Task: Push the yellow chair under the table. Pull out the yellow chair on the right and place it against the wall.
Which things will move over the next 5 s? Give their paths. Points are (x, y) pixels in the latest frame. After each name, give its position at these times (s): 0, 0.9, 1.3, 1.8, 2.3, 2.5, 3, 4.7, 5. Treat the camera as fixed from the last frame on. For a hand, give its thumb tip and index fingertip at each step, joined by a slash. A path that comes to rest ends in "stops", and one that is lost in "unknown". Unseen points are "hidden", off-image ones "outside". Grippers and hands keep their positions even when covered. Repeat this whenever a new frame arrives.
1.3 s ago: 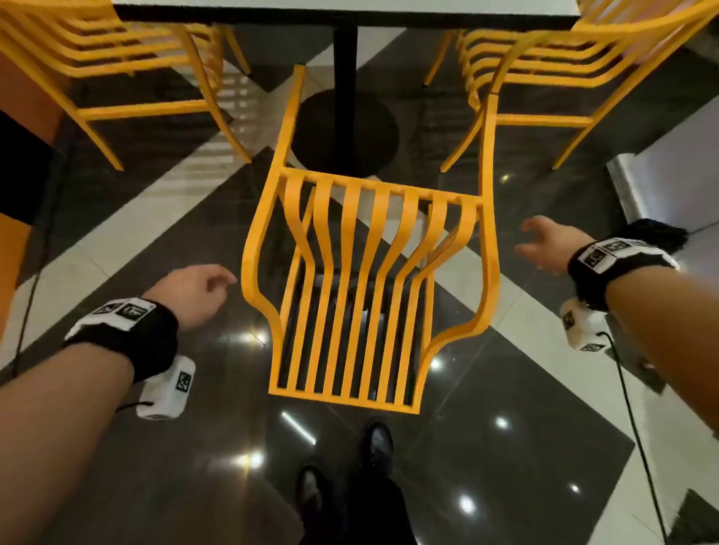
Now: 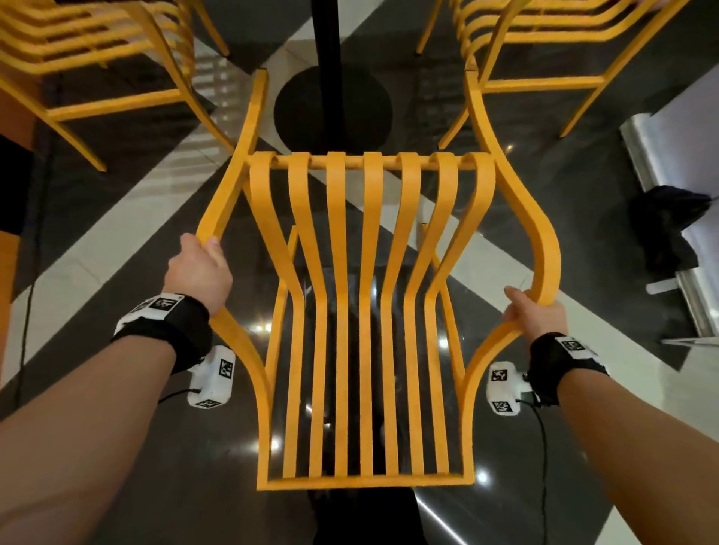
yellow slatted armchair: (368, 292) (363, 321) (364, 306) (376, 276) (374, 215) (369, 206) (363, 189) (375, 122) (375, 122)
left hand: (210, 237)/(199, 254) (324, 482)/(298, 464) (314, 482)/(287, 462) (323, 468)/(318, 406) (277, 328)/(263, 305) (282, 302)/(264, 291) (208, 267)/(230, 241) unknown
right hand: (505, 292)/(508, 308) (547, 247)/(555, 252) (534, 257)/(561, 253) (532, 510)/(527, 421) (586, 310)/(550, 295) (583, 281)/(557, 265) (583, 208)/(577, 214) unknown

